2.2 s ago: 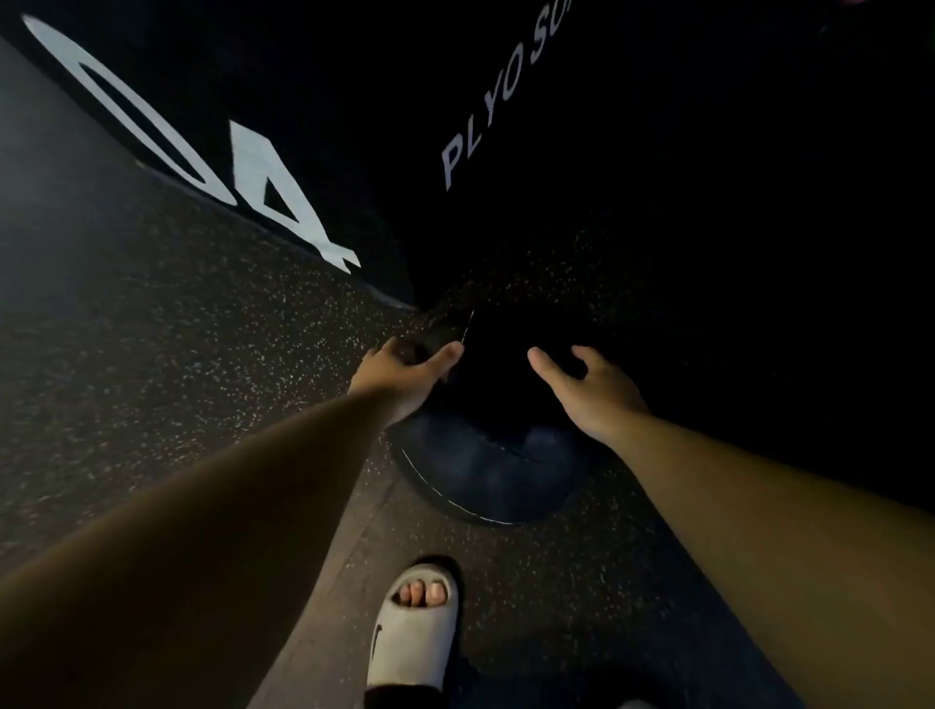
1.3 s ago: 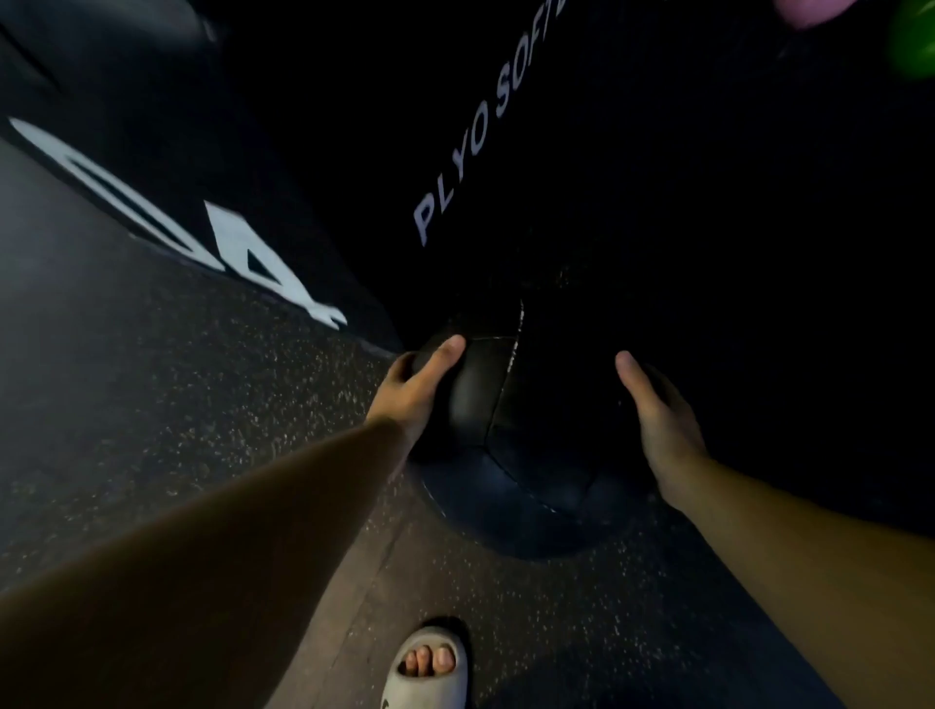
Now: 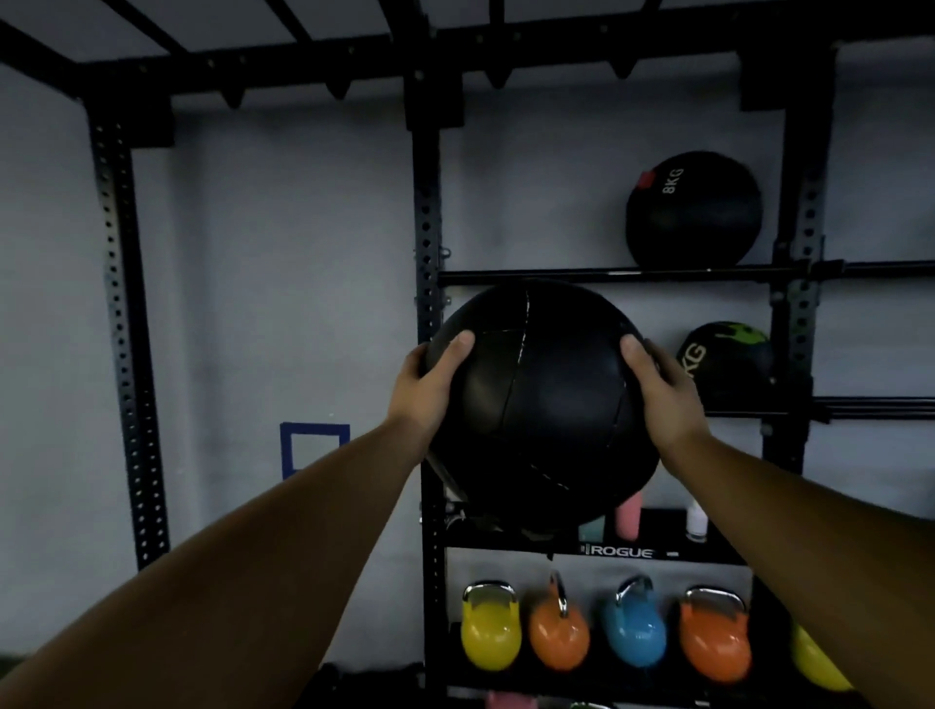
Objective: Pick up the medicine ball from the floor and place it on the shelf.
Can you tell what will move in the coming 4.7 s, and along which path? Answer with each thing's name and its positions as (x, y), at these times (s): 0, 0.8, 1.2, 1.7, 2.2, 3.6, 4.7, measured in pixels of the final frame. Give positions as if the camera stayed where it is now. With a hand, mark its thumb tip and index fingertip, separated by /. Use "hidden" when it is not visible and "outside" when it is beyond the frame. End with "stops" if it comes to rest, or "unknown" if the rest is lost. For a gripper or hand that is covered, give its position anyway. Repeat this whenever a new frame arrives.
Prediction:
black stitched medicine ball: (541, 405) (513, 342) (517, 338) (499, 351) (483, 344) hidden hidden
left hand: (468, 335)/(447, 342) (483, 309)/(470, 314) (491, 310)/(473, 316) (487, 336)/(460, 327) (516, 338)/(514, 329) outside outside
right hand: (628, 338)/(630, 332) (552, 315)/(568, 317) (548, 311)/(557, 314) (522, 327)/(536, 329) (530, 326)/(548, 325) outside unknown

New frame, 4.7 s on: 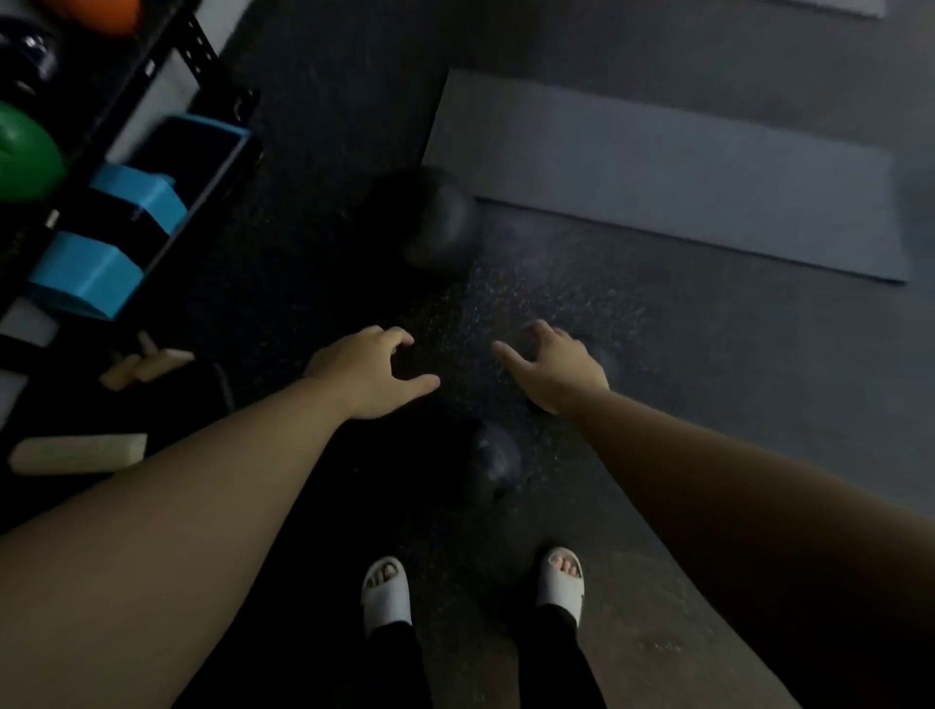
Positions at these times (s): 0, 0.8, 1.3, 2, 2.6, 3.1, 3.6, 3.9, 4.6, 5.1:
small black rubber medicine ball: (476, 462) (480, 460) (458, 444) outside hidden hidden hidden hidden outside hidden
left hand: (444, 379)/(414, 345) (473, 428)/(451, 427) (444, 409)/(428, 414) outside unknown
right hand: (494, 346)/(523, 334) (485, 425)/(505, 421) (465, 413)/(486, 404) outside unknown

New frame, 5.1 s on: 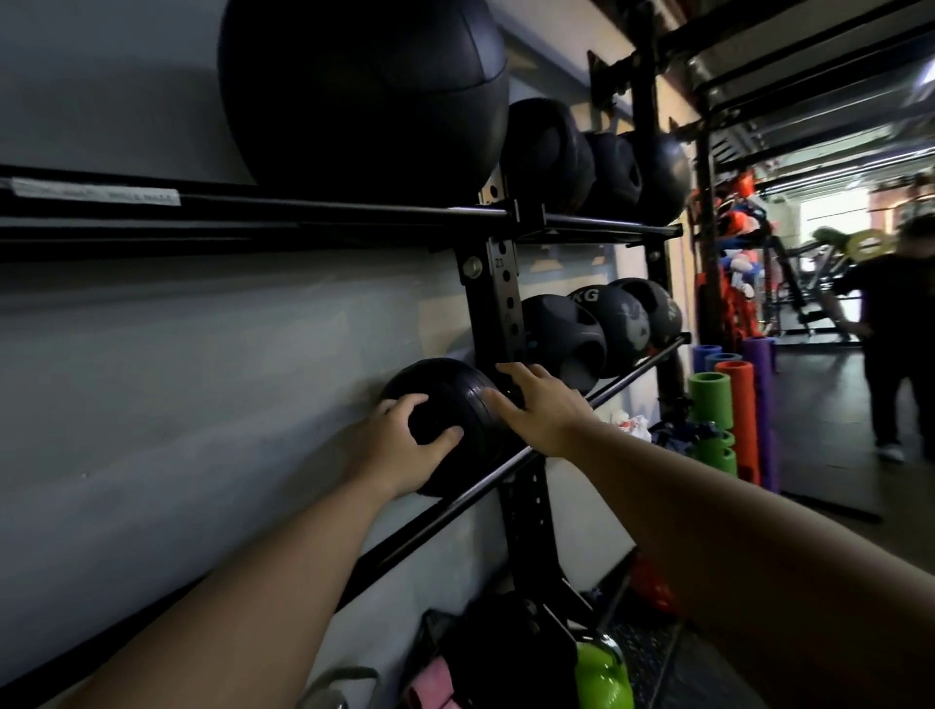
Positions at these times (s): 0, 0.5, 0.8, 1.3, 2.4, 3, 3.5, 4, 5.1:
left hand: (459, 431)/(428, 402) (571, 635)/(522, 554) outside unknown
right hand: (483, 389)/(498, 363) (892, 641)/(911, 578) unknown

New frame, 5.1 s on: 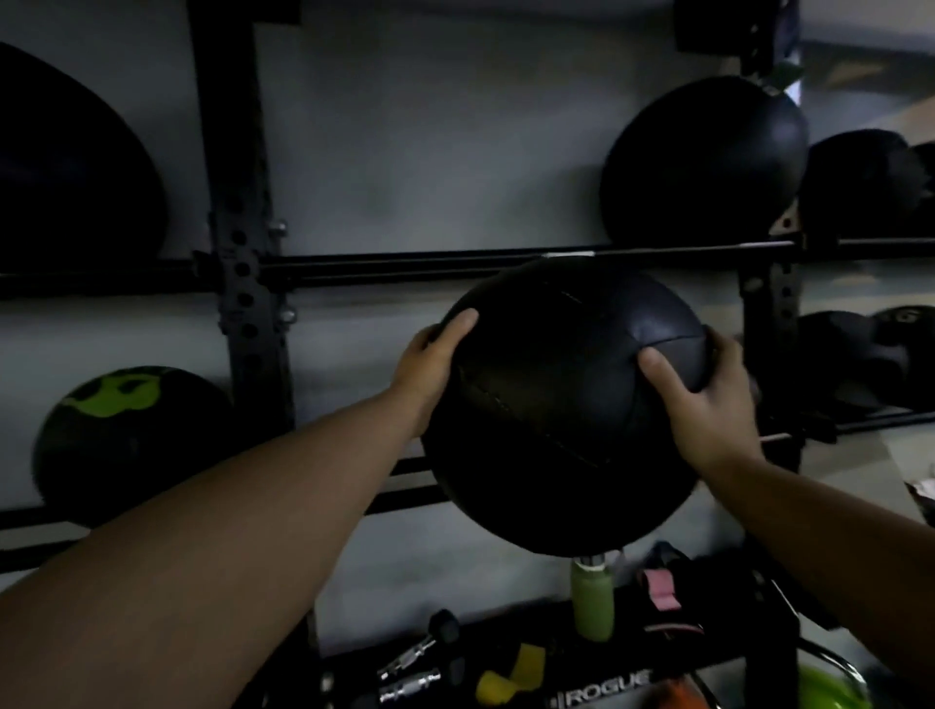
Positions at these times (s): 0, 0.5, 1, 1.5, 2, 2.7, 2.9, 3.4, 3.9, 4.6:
large black stitched medicine ball: (567, 405) (390, 401) (396, 402) (383, 398) stops
left hand: (469, 311)/(460, 324) (340, 356)/(319, 334) (377, 389)/(361, 330) (411, 395)/(406, 351) (672, 508)/(611, 402) unknown
right hand: (636, 354)/(678, 322) (430, 350)/(461, 340) (449, 348)/(472, 342) (484, 370)/(518, 356) outside unknown

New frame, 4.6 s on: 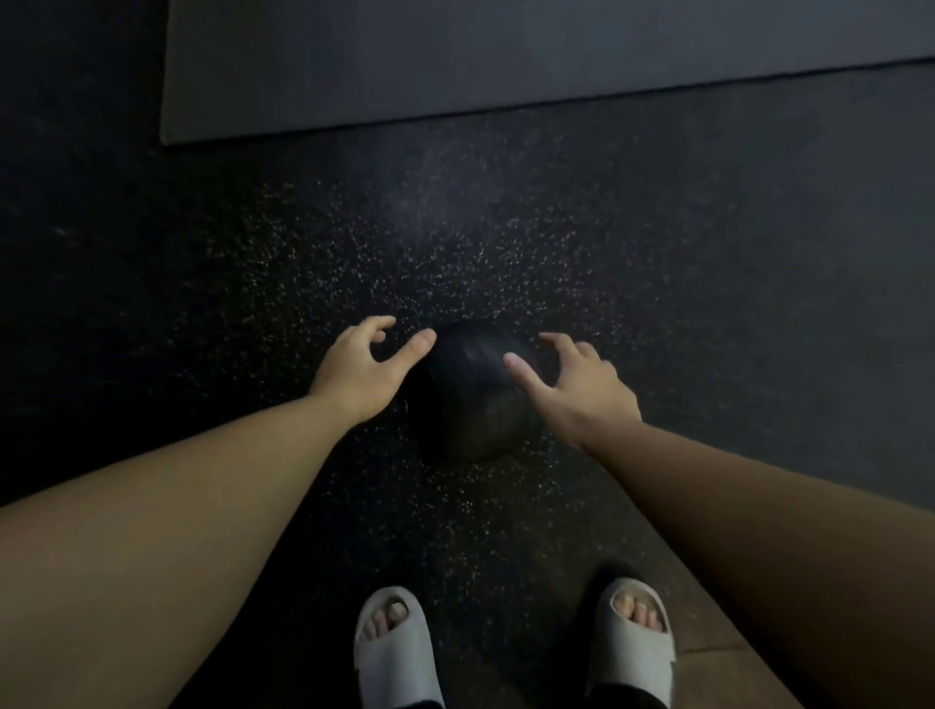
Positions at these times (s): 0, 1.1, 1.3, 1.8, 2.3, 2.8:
small black ribbed medicine ball: (472, 392) outside hidden hidden hidden hidden
left hand: (434, 326)/(402, 318) outside unknown
right hand: (509, 350)/(543, 329) outside unknown

